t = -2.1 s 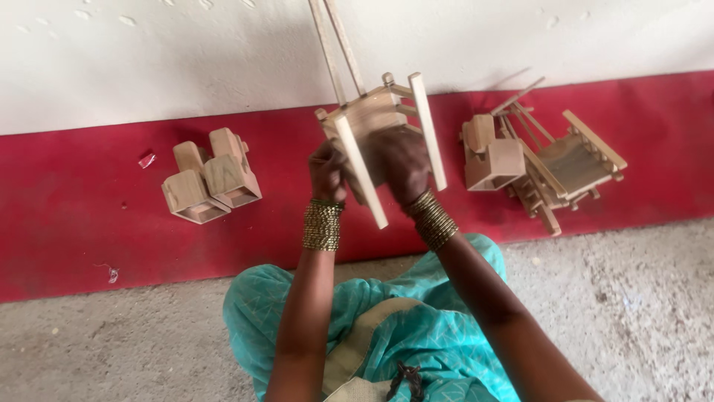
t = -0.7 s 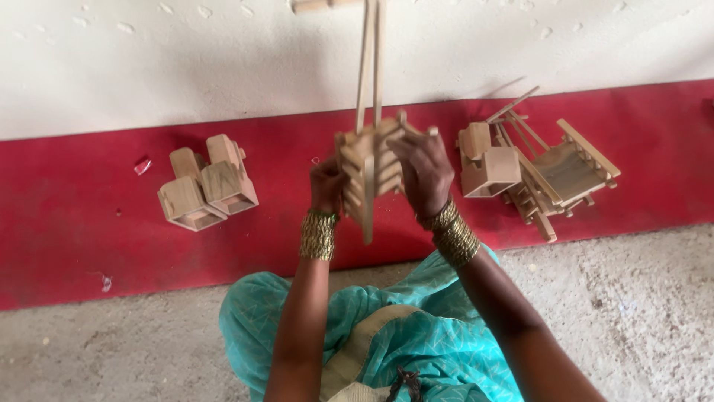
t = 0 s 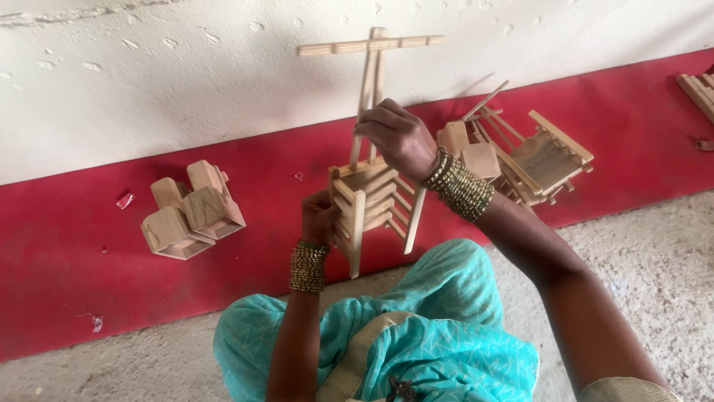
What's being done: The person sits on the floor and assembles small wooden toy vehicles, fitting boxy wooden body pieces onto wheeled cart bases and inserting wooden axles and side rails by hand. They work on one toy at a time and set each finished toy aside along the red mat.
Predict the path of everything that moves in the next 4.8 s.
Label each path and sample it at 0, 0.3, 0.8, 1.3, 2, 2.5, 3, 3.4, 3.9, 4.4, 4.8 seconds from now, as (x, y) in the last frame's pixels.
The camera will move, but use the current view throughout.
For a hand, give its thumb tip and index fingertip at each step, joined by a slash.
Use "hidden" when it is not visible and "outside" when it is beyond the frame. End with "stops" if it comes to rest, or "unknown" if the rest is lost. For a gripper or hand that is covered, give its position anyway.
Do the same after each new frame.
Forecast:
wooden toy cart with side rails and T-shaped pole: (371, 199) (377, 197) (300, 158) (310, 158) (327, 153) (348, 175) (370, 145) (300, 161) (113, 242) (136, 278) (151, 271)
left hand: (343, 203)/(347, 197) (348, 200)/(352, 193) (320, 161)/(321, 151) (333, 174)/(341, 160) (317, 157)/(313, 146) (324, 191)/(324, 178) (303, 154)/(320, 134) (279, 171)/(278, 174) (83, 250)/(81, 244) (108, 282)/(98, 291) (153, 268)/(95, 275)
right hand: (370, 111)/(359, 118) (380, 108)/(366, 116) (410, 121)/(402, 137) (362, 131)/(359, 137) (400, 150)/(389, 151) (391, 130)/(389, 150) (414, 113)/(404, 125) (351, 128)/(349, 142) (438, 150)/(436, 163) (475, 170)/(468, 180) (484, 174)/(478, 188)

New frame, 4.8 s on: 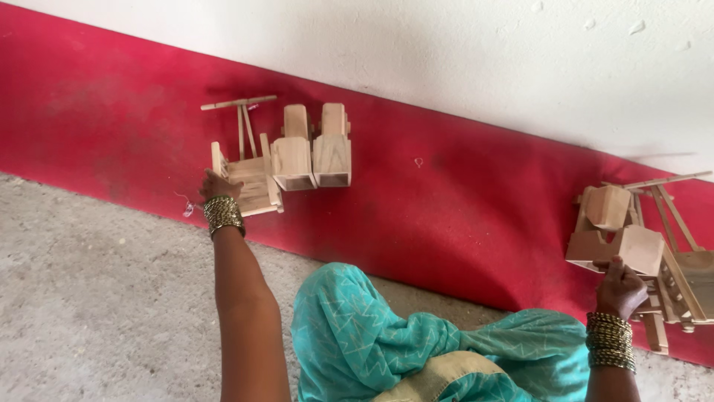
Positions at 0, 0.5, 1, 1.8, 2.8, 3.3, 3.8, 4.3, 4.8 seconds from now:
boxy wooden toy vehicle body: (616, 234) (616, 234) (616, 234) (583, 232) (449, 218) (456, 222) (450, 221) (454, 221) (464, 220)
left hand: (248, 179)/(201, 161) (343, 120)/(309, 113) (460, 202)/(434, 182) (521, 249)/(505, 224) (407, 197)/(420, 213) (409, 205)/(422, 218) (403, 210)/(422, 219) (414, 207)/(429, 218) (449, 200)/(451, 207)
right hand: (617, 254)/(599, 264) (638, 250)/(627, 251) (617, 236)/(654, 257) (562, 226)/(596, 225) (488, 224)/(498, 210) (471, 240)/(471, 219) (468, 242)/(469, 237) (473, 234)/(472, 229) (485, 215)/(480, 214)

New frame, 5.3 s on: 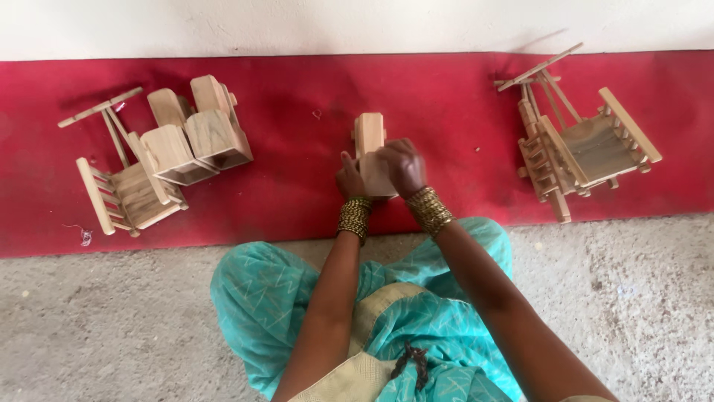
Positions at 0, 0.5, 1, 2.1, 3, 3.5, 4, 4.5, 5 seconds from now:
boxy wooden toy vehicle body: (374, 156) (372, 155) (374, 152) (373, 177) (371, 177) (357, 169) (356, 171) (355, 159) (367, 146)
left hand: (342, 145)/(367, 162) (332, 150)/(366, 153) (332, 148)/(367, 151) (409, 213)/(395, 216) (407, 214)/(395, 215) (339, 154)/(338, 164) (348, 161)/(340, 158) (366, 154)/(357, 154) (309, 153)/(340, 144)
right hand: (378, 145)/(374, 150) (382, 147)/(370, 148) (387, 146)/(397, 146) (405, 121)/(396, 130) (393, 152)/(381, 157) (369, 112)/(368, 115) (355, 128)/(350, 134) (430, 142)/(431, 133) (404, 152)/(401, 149)

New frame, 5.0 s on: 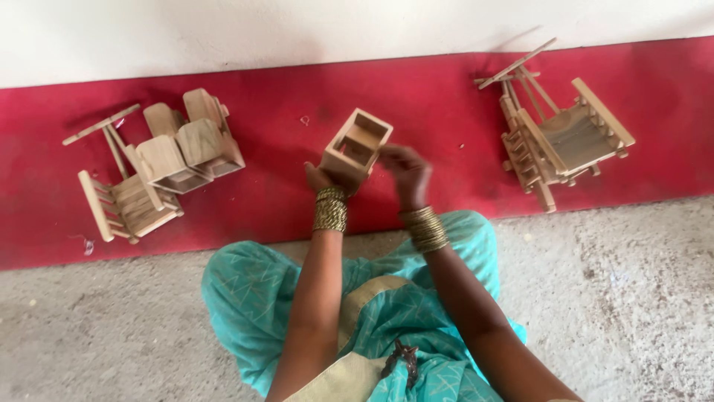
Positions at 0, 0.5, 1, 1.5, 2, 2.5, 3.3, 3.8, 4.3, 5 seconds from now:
boxy wooden toy vehicle body: (356, 150) (362, 164) (342, 159) (337, 157) (319, 161) (360, 176) (334, 182) (323, 189) (354, 149) (361, 163)
left hand: (300, 159)/(330, 150) (301, 167)/(319, 176) (289, 170)/(315, 161) (287, 175)/(310, 164) (288, 178)/(298, 166) (304, 143)/(321, 157) (298, 150)/(306, 182) (352, 157)/(303, 141) (370, 147)/(340, 110) (381, 176)/(355, 139)
right hand: (387, 151)/(383, 149) (324, 162)/(327, 161) (382, 118)/(375, 124) (373, 140)/(369, 139) (359, 135)/(351, 134) (387, 149)/(386, 144) (360, 166)/(357, 163) (354, 176)/(351, 174) (403, 136)/(401, 133) (367, 133)/(368, 134)

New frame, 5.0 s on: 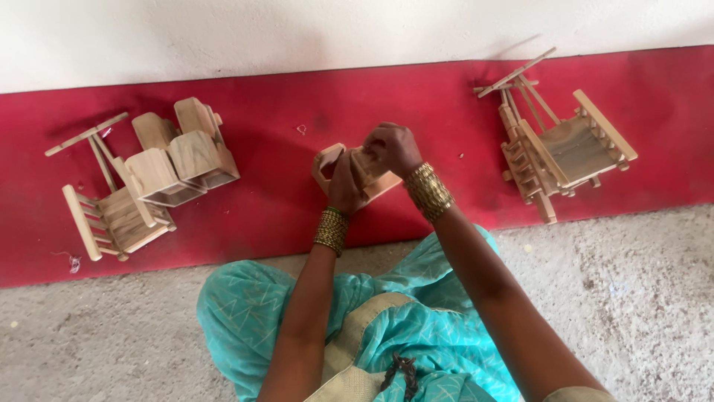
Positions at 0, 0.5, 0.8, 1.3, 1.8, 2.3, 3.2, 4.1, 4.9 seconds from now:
boxy wooden toy vehicle body: (359, 172) (346, 179) (355, 169) (305, 165) (326, 188) (309, 165) (251, 129) stops
wooden toy cart with side rails and dark bed: (576, 148) (576, 148) (576, 148) (576, 148) (576, 148) (576, 148) (588, 150) (388, 159) (328, 148)
left hand: (379, 185)/(353, 148) (369, 186)/(352, 154) (370, 169)/(364, 152) (355, 169)/(350, 142) (330, 167)/(331, 134) (313, 178)/(291, 130) (265, 162)/(231, 143) (362, 187)/(371, 160) (282, 169)/(308, 156)
right hand: (366, 143)/(366, 143) (352, 150)/(356, 156) (391, 150)/(390, 150) (384, 182)/(375, 176) (372, 183)/(368, 182) (407, 190)/(403, 187) (544, 140)/(546, 145) (399, 168)/(398, 169) (336, 199)/(329, 188)

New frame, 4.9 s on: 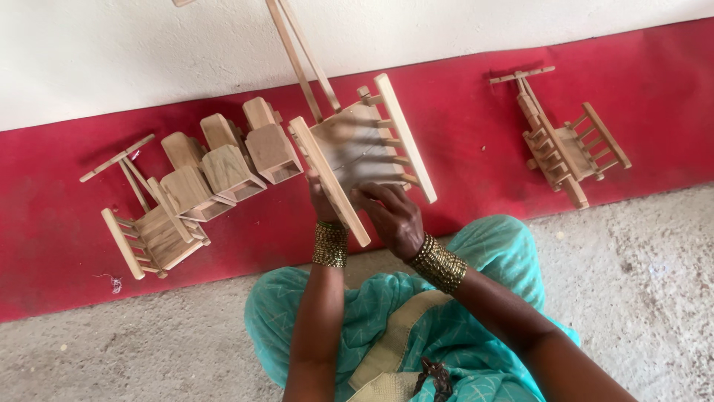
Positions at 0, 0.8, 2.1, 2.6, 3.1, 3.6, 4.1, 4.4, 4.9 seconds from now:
wooden toy cart with side rails and dark bed: (359, 151) (373, 155) (346, 144) (355, 142) (373, 147) (374, 129) (374, 127) (373, 140) (381, 144)
left hand: (307, 176)/(330, 162) (326, 173)/(347, 167) (298, 175)/(317, 162) (311, 163)/(338, 151) (327, 150)/(359, 143) (320, 141)/(337, 130) (325, 144)/(337, 131) (343, 144)/(334, 130) (375, 150)/(350, 133)
right hand: (367, 201)/(360, 191) (358, 161)/(360, 157) (350, 168)/(353, 158) (341, 156)/(342, 155) (358, 127)/(352, 134) (383, 137)/(380, 138) (385, 156)/(381, 152) (429, 134)/(429, 126) (392, 109)/(387, 114)

